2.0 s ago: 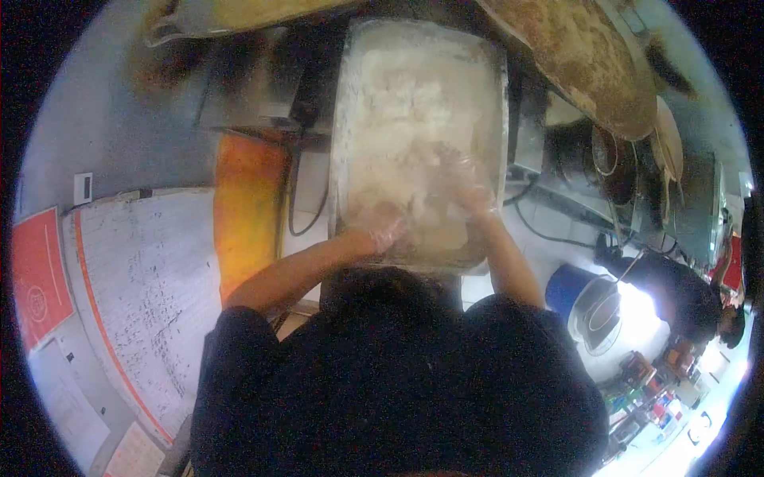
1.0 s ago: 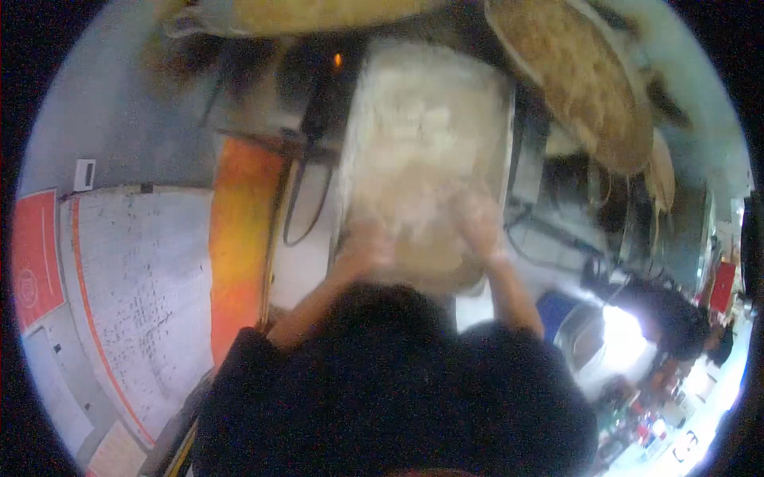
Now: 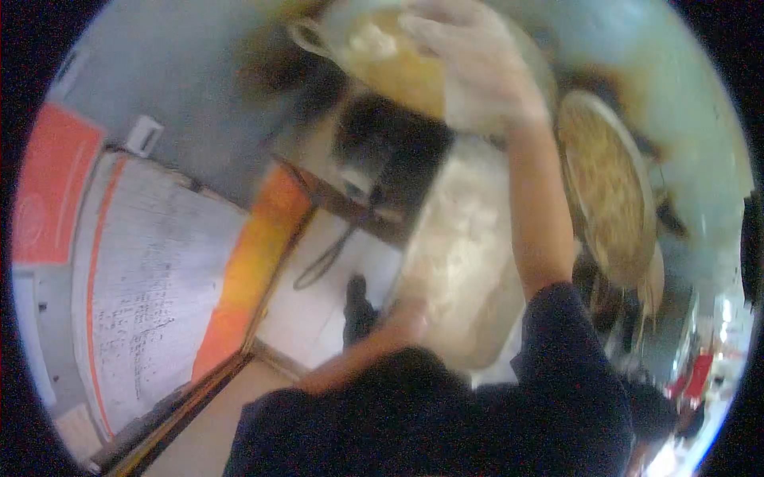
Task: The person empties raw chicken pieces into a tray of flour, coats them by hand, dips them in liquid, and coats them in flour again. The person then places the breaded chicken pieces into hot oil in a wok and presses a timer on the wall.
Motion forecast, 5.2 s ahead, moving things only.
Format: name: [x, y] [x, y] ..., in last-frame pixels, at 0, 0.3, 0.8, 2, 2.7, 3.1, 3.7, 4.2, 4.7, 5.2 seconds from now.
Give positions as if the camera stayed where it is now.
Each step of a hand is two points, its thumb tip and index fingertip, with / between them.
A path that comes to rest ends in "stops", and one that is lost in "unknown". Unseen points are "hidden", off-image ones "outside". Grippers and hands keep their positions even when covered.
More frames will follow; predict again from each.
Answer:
flour-coated chicken piece: hidden hidden [462, 252] [448, 83] hidden hidden hidden hidden hidden hidden
flour-coated chicken piece: hidden hidden hidden hidden hidden hidden [463, 281] [546, 110] [510, 54] hidden
left hand: [429, 326]/[427, 318] [432, 320]/[428, 314] [450, 267]/[438, 249] [444, 264]/[444, 251] [423, 289]/[424, 278] [440, 269]/[436, 268] [455, 252]/[440, 239] [460, 271]/[452, 252] [438, 297]/[435, 285] [436, 291]/[431, 285]
right hand: [413, 43]/[407, 28] [483, 224]/[484, 216] [481, 258]/[495, 236] [458, 87]/[455, 71] [479, 231]/[482, 224] [476, 259]/[485, 246] [480, 296]/[480, 284] [575, 107]/[561, 95] [534, 39]/[534, 32] [472, 211]/[475, 206]

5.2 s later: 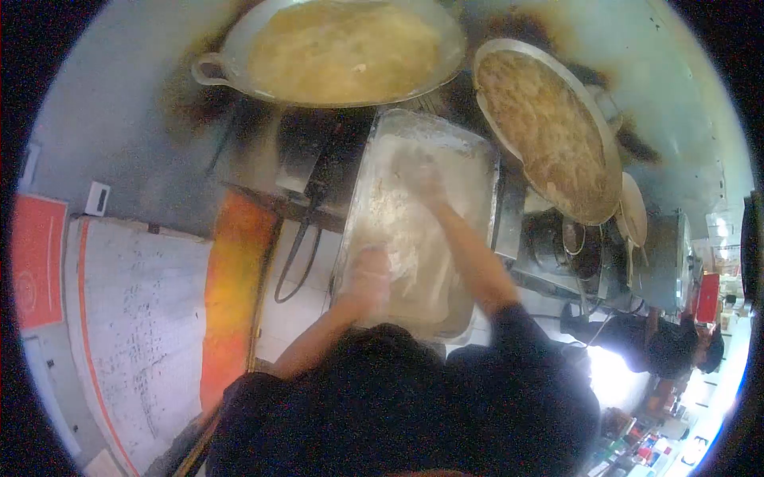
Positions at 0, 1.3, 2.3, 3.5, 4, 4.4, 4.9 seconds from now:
flour-coated chicken piece: hidden hidden hidden [407, 262] [450, 266] outside [334, 8]
left hand: [388, 271]/[381, 266] [409, 294]/[401, 282] [400, 285]/[399, 272] [401, 257]/[393, 240] [398, 189]/[395, 178] [397, 238]/[395, 230] [390, 260]/[391, 254]
right hand: [408, 183]/[411, 178] [447, 205]/[444, 185] [375, 119]/[369, 107] [430, 264]/[428, 256] [451, 266]/[444, 261] outside outside

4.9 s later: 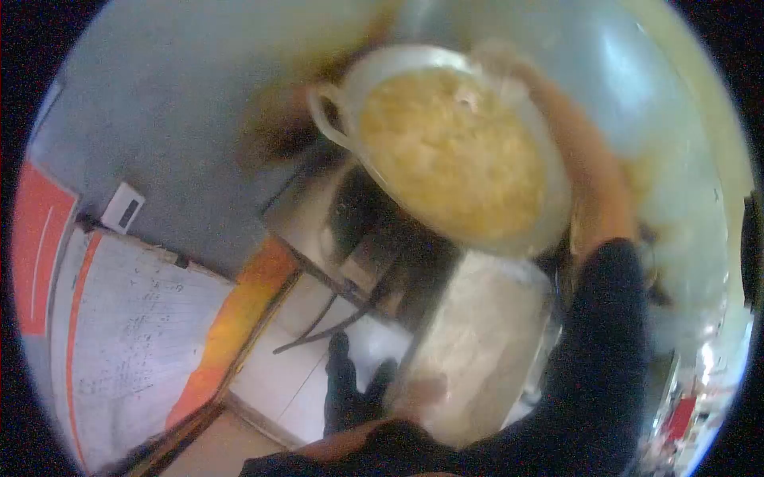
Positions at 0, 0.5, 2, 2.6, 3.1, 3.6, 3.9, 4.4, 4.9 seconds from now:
flour-coated chicken piece: hidden hidden [453, 376] [480, 385] [566, 246] [544, 236] hidden hidden hidden
left hand: [434, 383]/[435, 376] [437, 388]/[432, 383] [450, 385]/[441, 375] [442, 383]/[435, 366] [436, 412]/[437, 399] [432, 407]/[432, 395] [454, 354]/[448, 336] [462, 366]/[453, 348] [470, 379]/[463, 361]
right hand: [473, 80]/[477, 73] [486, 382]/[488, 368] [455, 387]/[460, 375] [480, 398]/[480, 390] [599, 246]/[592, 231] [592, 247]/[580, 234] [501, 356]/[497, 344] [468, 359]/[469, 345] [455, 371]/[461, 354]

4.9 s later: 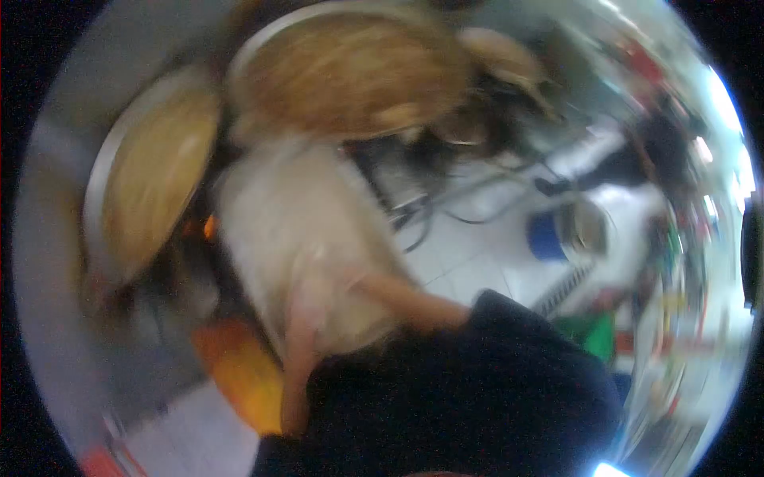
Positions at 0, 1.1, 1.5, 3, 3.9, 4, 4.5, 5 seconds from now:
left hand: [313, 271]/[305, 262] [327, 363]/[318, 339] unknown
right hand: [306, 276]/[300, 258] [306, 223]/[310, 211] [344, 282]/[336, 257] [365, 277]/[355, 253] [371, 267]/[359, 247] [374, 270]/[361, 246] [380, 264]/[370, 252] [385, 252]/[390, 240]

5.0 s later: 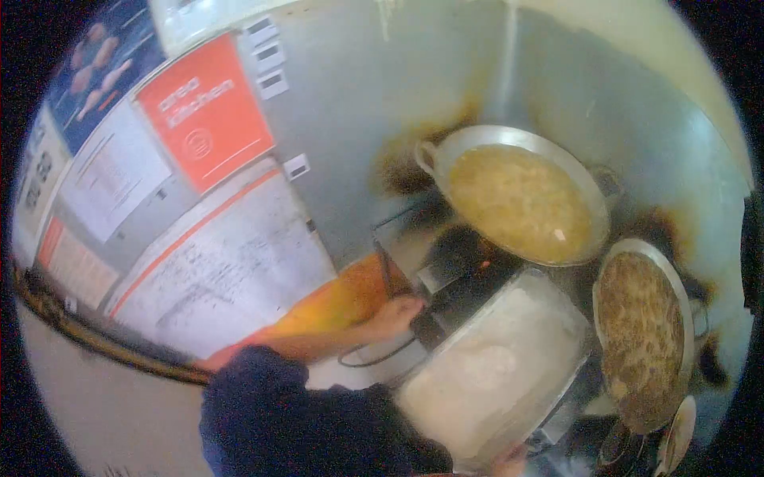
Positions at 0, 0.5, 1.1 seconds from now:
rectangular metal tray of flour: [495, 372] [495, 375] outside
left hand: [417, 294]/[415, 296] [432, 341]/[429, 332] outside
right hand: [513, 437]/[520, 437] [507, 440]/[506, 443] outside

